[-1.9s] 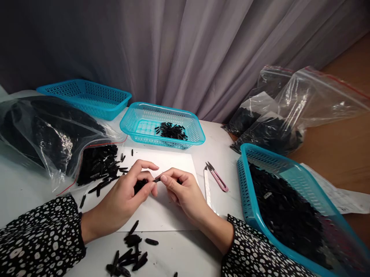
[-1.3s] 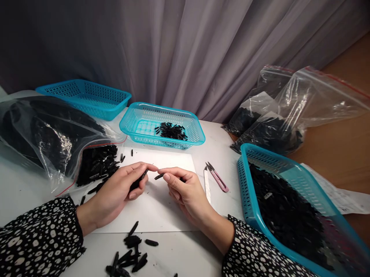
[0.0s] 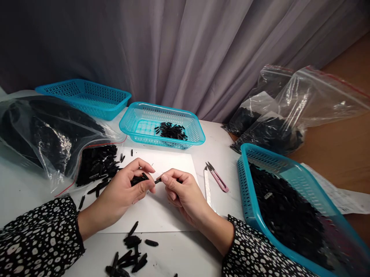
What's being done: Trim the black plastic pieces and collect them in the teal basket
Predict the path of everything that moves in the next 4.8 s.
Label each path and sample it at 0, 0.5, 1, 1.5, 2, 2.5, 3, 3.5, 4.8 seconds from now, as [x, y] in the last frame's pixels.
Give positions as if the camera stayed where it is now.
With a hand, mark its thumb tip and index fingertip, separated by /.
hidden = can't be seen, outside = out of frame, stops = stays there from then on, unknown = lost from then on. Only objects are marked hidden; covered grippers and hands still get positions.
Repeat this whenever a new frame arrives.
bunch of black plastic pieces: [138, 179] [135, 182] [134, 176] [134, 178] [135, 180] [137, 176] [143, 182] [137, 189] [141, 187]
handful of black plastic pieces: [179, 181] [181, 180] [179, 181] [178, 182] [183, 180] [183, 191] [176, 186] [181, 181] [181, 190]
black plastic piece: [158, 180] [158, 178] [163, 173] hidden hidden hidden hidden hidden hidden
black plastic piece: hidden hidden [153, 172] [156, 179] [160, 175] hidden hidden hidden hidden
black plastic piece: hidden hidden hidden hidden hidden hidden hidden [157, 175] [167, 175]
left hand: [157, 177]/[152, 174] [151, 167]/[152, 169] [154, 170]/[155, 171] [158, 175]/[152, 177] [149, 167]/[152, 168] [157, 174]/[155, 172] [159, 176]/[161, 164] [152, 167]/[160, 167] [153, 170]/[154, 176]
right hand: [161, 174]/[163, 184] [162, 173]/[157, 174] [167, 168]/[163, 170] [158, 176]/[157, 182] [163, 173]/[160, 170] [172, 169]/[175, 182] [154, 183]/[152, 184] [160, 175]/[157, 173] [169, 169]/[171, 177]

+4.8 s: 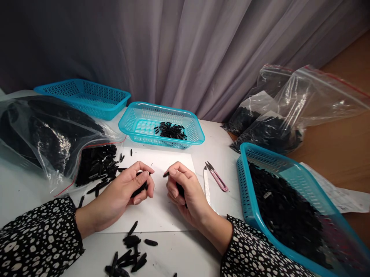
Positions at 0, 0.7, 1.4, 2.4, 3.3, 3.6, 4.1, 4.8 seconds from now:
bunch of black plastic pieces: [140, 187] [139, 191] [138, 186] [135, 186] [134, 177] [134, 176] [135, 180] [137, 180]
handful of black plastic pieces: [180, 190] [181, 181] [180, 189] [180, 192] [181, 194] [181, 194] [175, 185] [179, 184]
black plastic piece: hidden hidden hidden [150, 175] [152, 174] [152, 175] [155, 182] [159, 176]
left hand: [152, 170]/[154, 176] [153, 169]/[154, 183] [153, 168]/[146, 183] [152, 166]/[144, 182] [154, 171]/[144, 182] [153, 172]/[144, 181] [158, 178]/[146, 185] [150, 170]/[152, 170]
right hand: [169, 169]/[171, 176] [160, 175]/[156, 178] [164, 171]/[160, 170] [164, 172]/[162, 175] [164, 175]/[161, 171] [165, 175]/[163, 173] [158, 176]/[156, 184] [162, 173]/[166, 184]

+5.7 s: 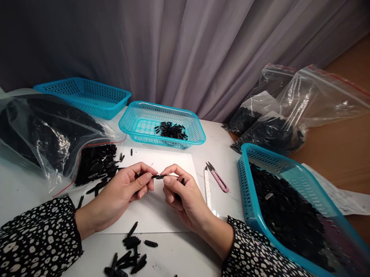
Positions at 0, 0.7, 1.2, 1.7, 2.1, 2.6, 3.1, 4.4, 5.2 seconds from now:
black plastic piece: hidden hidden hidden [152, 175] [156, 181] [159, 175] hidden hidden hidden
black plastic piece: hidden hidden hidden hidden hidden [148, 170] [152, 174] [168, 181] hidden
black plastic piece: hidden hidden hidden hidden hidden hidden hidden [150, 171] [158, 180]
left hand: [154, 171]/[155, 175] [155, 175]/[155, 172] [155, 172]/[153, 170] [156, 172]/[161, 165] [157, 176]/[162, 168] [154, 172]/[155, 159] [153, 170]/[158, 166] [153, 168]/[151, 174] [158, 178]/[158, 171]
right hand: [164, 177]/[165, 177] [158, 175]/[158, 179] [162, 174]/[158, 172] [169, 165]/[172, 181] [157, 175]/[162, 186] [163, 172]/[160, 172] [173, 167]/[176, 182] [169, 171]/[168, 177] [159, 174]/[160, 181]

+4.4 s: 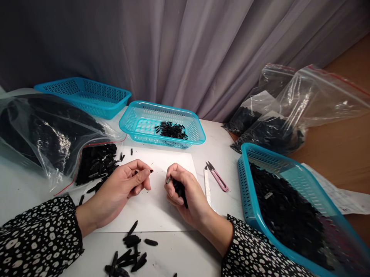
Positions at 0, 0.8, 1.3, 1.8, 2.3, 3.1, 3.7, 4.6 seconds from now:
bunch of black plastic pieces: [136, 174] [140, 180] [140, 182] [139, 191] [143, 181] [138, 176] [140, 182] [138, 175]
black plastic piece: [150, 171] [157, 179] [162, 176] hidden hidden hidden hidden hidden
black plastic piece: hidden hidden hidden hidden hidden [150, 181] [155, 178] [161, 175]
left hand: [153, 168]/[151, 173] [158, 178]/[158, 171] [152, 171]/[151, 172] [154, 173]/[158, 161] [151, 191]/[160, 165] [158, 169]/[149, 178] [153, 166]/[155, 179] [155, 172]/[152, 171]
right hand: [169, 170]/[168, 176] [159, 173]/[160, 180] [165, 170]/[162, 172] [160, 171]/[160, 178] [164, 168]/[165, 178] [160, 174]/[171, 187] [158, 177]/[159, 177] [164, 169]/[169, 178]

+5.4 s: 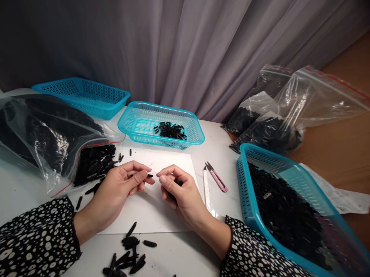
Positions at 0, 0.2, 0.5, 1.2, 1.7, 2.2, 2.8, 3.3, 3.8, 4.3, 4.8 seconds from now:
handful of black plastic pieces: [176, 188] [175, 185] [173, 191] [174, 193] [174, 194] [175, 190] [175, 208] [175, 235] [179, 236] hidden hidden
black plastic piece: [149, 176] [153, 180] [154, 177] [158, 185] [156, 177] [158, 175] [145, 154] [149, 191] [155, 199] [167, 111] hidden
left hand: [153, 170]/[151, 173] [155, 174]/[148, 181] [155, 172]/[148, 180] [159, 182]/[162, 183] [150, 179]/[151, 184] [154, 178]/[153, 178] [136, 172]/[143, 174] [147, 188]/[145, 209] [154, 203]/[155, 224] [115, 196]/[124, 202] [97, 206]/[106, 214]
right hand: [158, 175]/[158, 179] [154, 179]/[156, 183] [165, 165]/[157, 179] [161, 171]/[165, 178] [160, 174]/[158, 179] [163, 169]/[158, 172] [147, 152]/[151, 153] [152, 194]/[160, 202] [158, 195]/[160, 209] [171, 108]/[169, 115] [156, 118]/[153, 125]

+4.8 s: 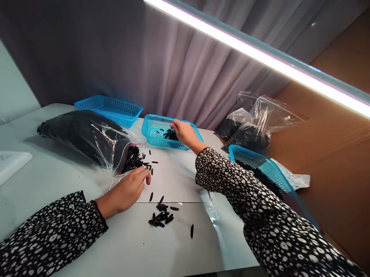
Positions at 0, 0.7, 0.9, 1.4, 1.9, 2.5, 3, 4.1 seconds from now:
black plastic piece: [151, 197] [165, 197] [171, 171] hidden hidden hidden hidden hidden
black plastic piece: hidden hidden hidden [166, 164] [171, 165] [171, 166] [167, 196] hidden
left hand: [140, 182]/[148, 186] [157, 193]/[152, 192] [164, 169]/[160, 170] [167, 162]/[166, 158] [169, 163]/[169, 161] [161, 170]/[167, 160] [168, 163]/[168, 151] [159, 167]/[159, 161]
right hand: [171, 125]/[168, 130] [167, 198]/[166, 199] [172, 172]/[171, 173] [169, 176]/[167, 179] [172, 168]/[171, 163] [173, 167]/[173, 165] [169, 195]/[168, 201] [176, 163]/[175, 167]

